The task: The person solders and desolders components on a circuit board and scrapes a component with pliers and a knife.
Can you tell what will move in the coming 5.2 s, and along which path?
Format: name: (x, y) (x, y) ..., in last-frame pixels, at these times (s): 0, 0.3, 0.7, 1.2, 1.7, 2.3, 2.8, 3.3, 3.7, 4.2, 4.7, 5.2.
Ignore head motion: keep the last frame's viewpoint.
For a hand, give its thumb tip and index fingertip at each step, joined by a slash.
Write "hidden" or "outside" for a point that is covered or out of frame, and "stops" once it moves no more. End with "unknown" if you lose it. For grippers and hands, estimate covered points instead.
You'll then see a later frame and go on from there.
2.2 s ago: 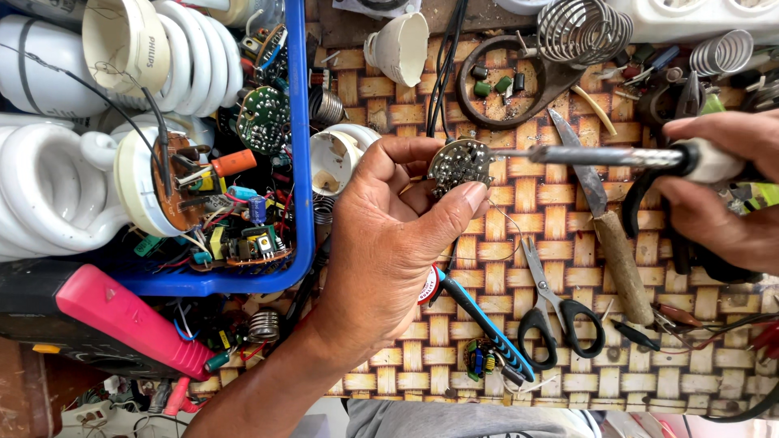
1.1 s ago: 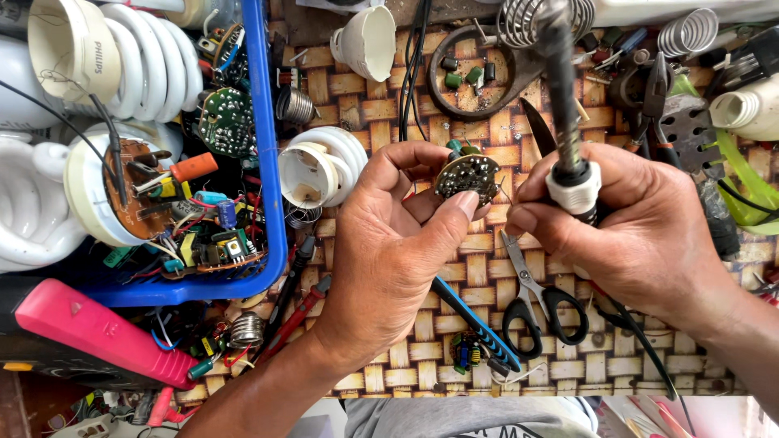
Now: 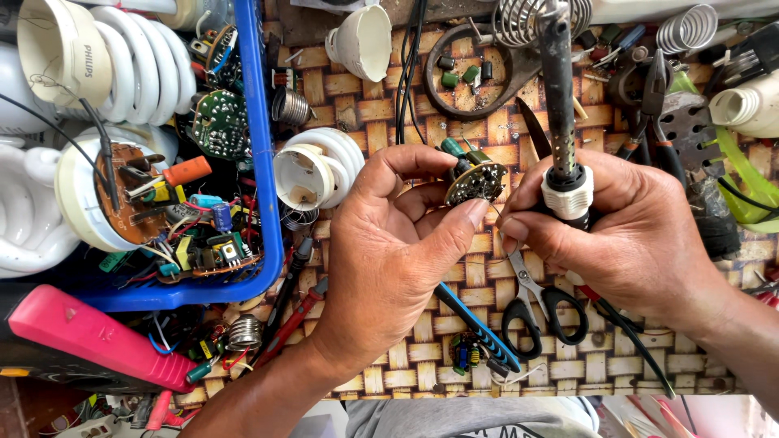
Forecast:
round circuit board: (475, 181) (480, 183) (483, 184) (481, 187) (453, 177) (472, 182) (477, 179) (475, 177) (452, 160) (437, 155) (442, 161) (445, 163)
soldering iron: (562, 140) (559, 145) (553, 146) (549, 149) (580, 153) (517, 163) (538, 144) (522, 161) (606, 138) (617, 153) stops
thin solder wire: (499, 217) (497, 222) (494, 223) (492, 223) (490, 223) (494, 220) (482, 228) (482, 241) (467, 220) stops
left hand: (481, 209)/(450, 168) (485, 213)/(455, 169) (480, 208)/(457, 169) (477, 206)/(456, 171) (451, 192)/(436, 159) (467, 197)/(445, 169) (478, 201)/(450, 165) (479, 199)/(449, 163) (455, 183)/(424, 153) (443, 178)/(415, 148) (447, 179)/(423, 151) (447, 183)/(425, 148)
right hand: (505, 227)/(517, 210) (504, 230)/(516, 213) (495, 229)/(512, 216) (491, 229)/(511, 220) (560, 231)/(590, 138) (499, 224)/(517, 205) (497, 221)/(509, 215) (490, 236)/(493, 215) (594, 205)/(619, 122) (643, 187)/(655, 110) (633, 178)/(650, 110) (636, 177)/(648, 114)

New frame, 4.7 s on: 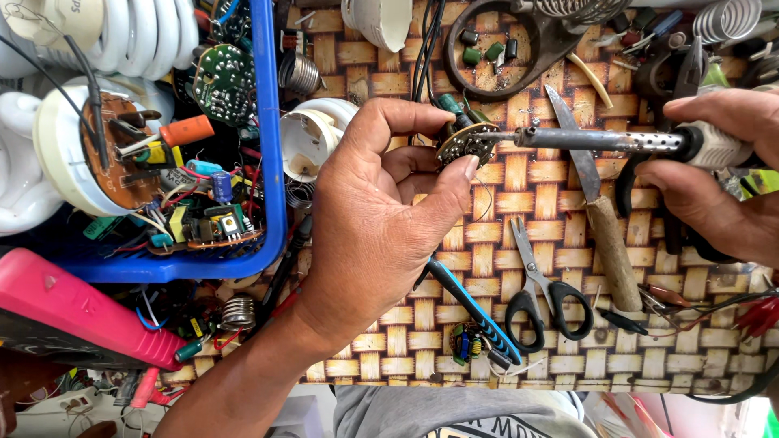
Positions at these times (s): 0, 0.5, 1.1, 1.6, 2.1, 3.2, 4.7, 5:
soldering iron: (635, 142) (636, 144) (634, 148) (630, 147) (622, 144) (612, 131) stops
left hand: (470, 164)/(447, 131) (471, 167)/(450, 128) (474, 170)/(453, 131) (469, 171)/(451, 130) (464, 168)/(450, 126) (466, 163)/(454, 115) stops
right hand: (655, 176)/(679, 105) (658, 175)/(676, 109) (652, 181)/(669, 116) (652, 176)/(676, 109) (649, 175)/(674, 103) (623, 166)/(660, 96) (632, 166)/(660, 99) (631, 165)/(657, 102)

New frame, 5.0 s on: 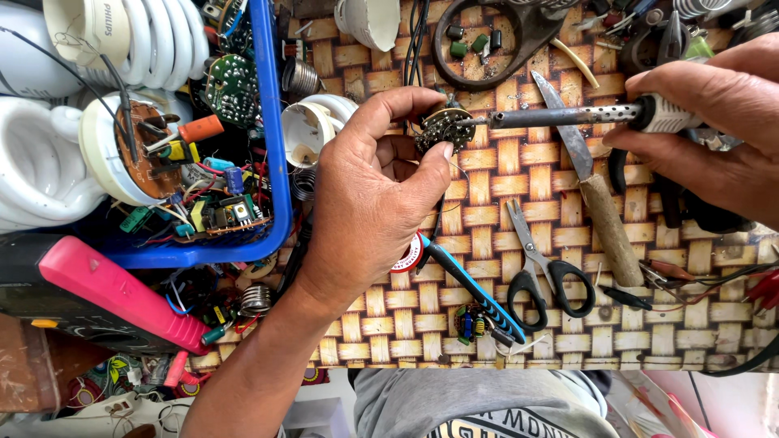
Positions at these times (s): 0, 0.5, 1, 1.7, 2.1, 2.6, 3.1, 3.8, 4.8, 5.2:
round circuit board: (446, 129) (444, 127) (445, 124) (446, 111) (446, 106) (441, 107) stops
soldering iron: (596, 114) (596, 114) (597, 110) (602, 98) (604, 98) (617, 97) (611, 96) (608, 97) (612, 103) (612, 116)
left hand: (449, 148)/(442, 103) (448, 145)/(441, 100) (449, 143)/(441, 99) (440, 132)/(436, 80) (432, 127)/(435, 73) (429, 125)/(430, 76) (423, 124)/(421, 76) (421, 124)/(419, 72) (420, 123)/(418, 81) (422, 126)/(421, 82)
right hand: (620, 141)/(641, 78) (615, 141)/(638, 76) (617, 138)/(643, 74) (618, 122)/(648, 61) (618, 125)/(651, 58) (634, 138)/(656, 65) (629, 132)/(647, 70) (619, 126)/(648, 65) (616, 128)/(657, 62) (618, 139)/(649, 75)

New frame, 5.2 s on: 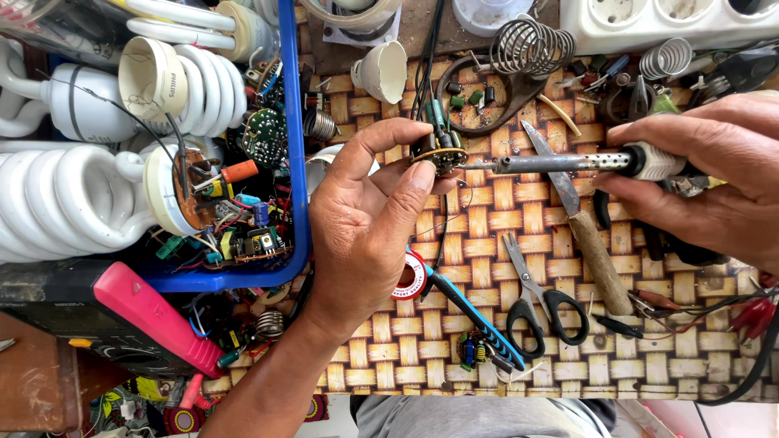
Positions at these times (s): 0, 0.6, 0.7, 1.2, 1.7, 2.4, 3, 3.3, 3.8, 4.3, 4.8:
round circuit board: (441, 153) (435, 164) (436, 163) (425, 158) (430, 162) (434, 165) stops
soldering iron: (592, 162) (600, 145) (601, 146) (600, 150) (590, 155) (591, 161) (592, 163) (595, 162) stops
left hand: (426, 172)/(426, 136) (464, 193)/(439, 134) (464, 193)/(439, 135) (448, 178)/(421, 128) (448, 178)/(426, 130) (448, 178)/(426, 130) (442, 177)/(428, 135) stops
right hand: (598, 181)/(620, 128) (625, 178)/(645, 105) (631, 173)/(648, 105) (620, 178)/(637, 122) (612, 178)/(630, 126) (612, 188)/(624, 133) (616, 197)/(618, 140) (614, 193)/(620, 140) (621, 184)/(624, 138) (620, 191)/(623, 139) (623, 185)/(624, 135)

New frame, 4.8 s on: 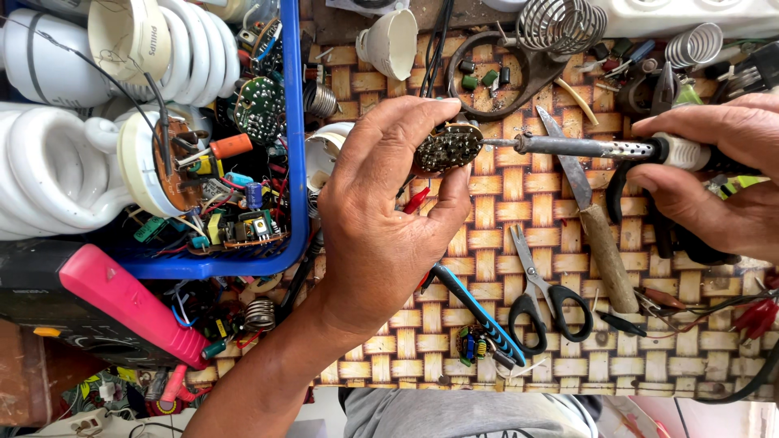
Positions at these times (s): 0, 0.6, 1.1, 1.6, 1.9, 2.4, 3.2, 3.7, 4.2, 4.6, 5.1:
soldering iron: (613, 148) (612, 147) (614, 141) (608, 138) (607, 134) (608, 133) (615, 138) (617, 140) (620, 139) (620, 141) (626, 143)
left hand: (452, 160)/(452, 106) (456, 170)/(452, 110) (455, 174)/(455, 111) (462, 168)/(457, 114) (464, 172)/(456, 115) (465, 170)/(456, 115) (472, 170)/(459, 119) (473, 167)/(459, 119) stops
right hand: (638, 176)/(642, 124) (631, 173)/(647, 118) (639, 165)/(678, 100) (632, 163)/(676, 93) (630, 163)/(676, 89) (639, 163)/(664, 89) (646, 163)/(668, 96) (643, 164)/(660, 102) (650, 161)/(664, 103) (652, 162)/(664, 102) (652, 170)/(662, 111)

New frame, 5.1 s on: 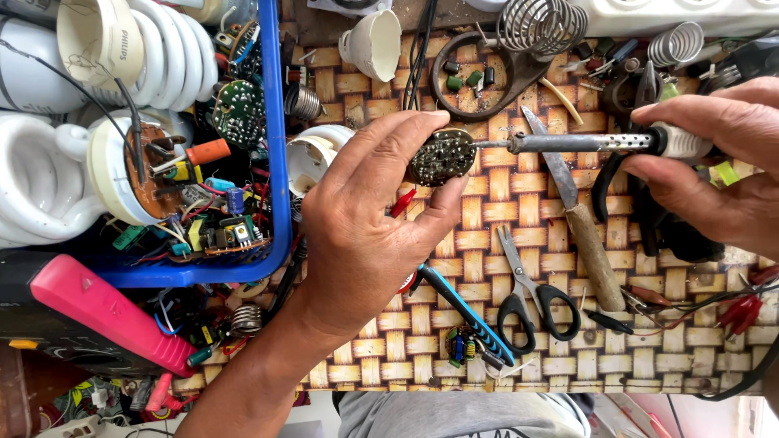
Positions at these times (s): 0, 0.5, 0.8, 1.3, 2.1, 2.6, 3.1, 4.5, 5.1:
soldering iron: (611, 142) (609, 147) (605, 150) (604, 148) (604, 160) (614, 143) (607, 142) (615, 147) (616, 146)
left hand: (453, 166)/(439, 120) (444, 171)/(439, 121) (438, 173)/(441, 121) (438, 169)/(440, 118) (439, 169)/(441, 115) (446, 169)/(438, 111) (449, 168)/(436, 118) (446, 172)/(446, 107) (445, 174)/(444, 112)
right hand: (637, 169)/(645, 110) (633, 171)/(639, 118) (631, 173)/(638, 122) (631, 172)/(635, 123) (630, 179)/(623, 139) (641, 164)/(642, 121) (631, 166)/(631, 124) (646, 167)/(645, 120) (644, 168)/(642, 123)

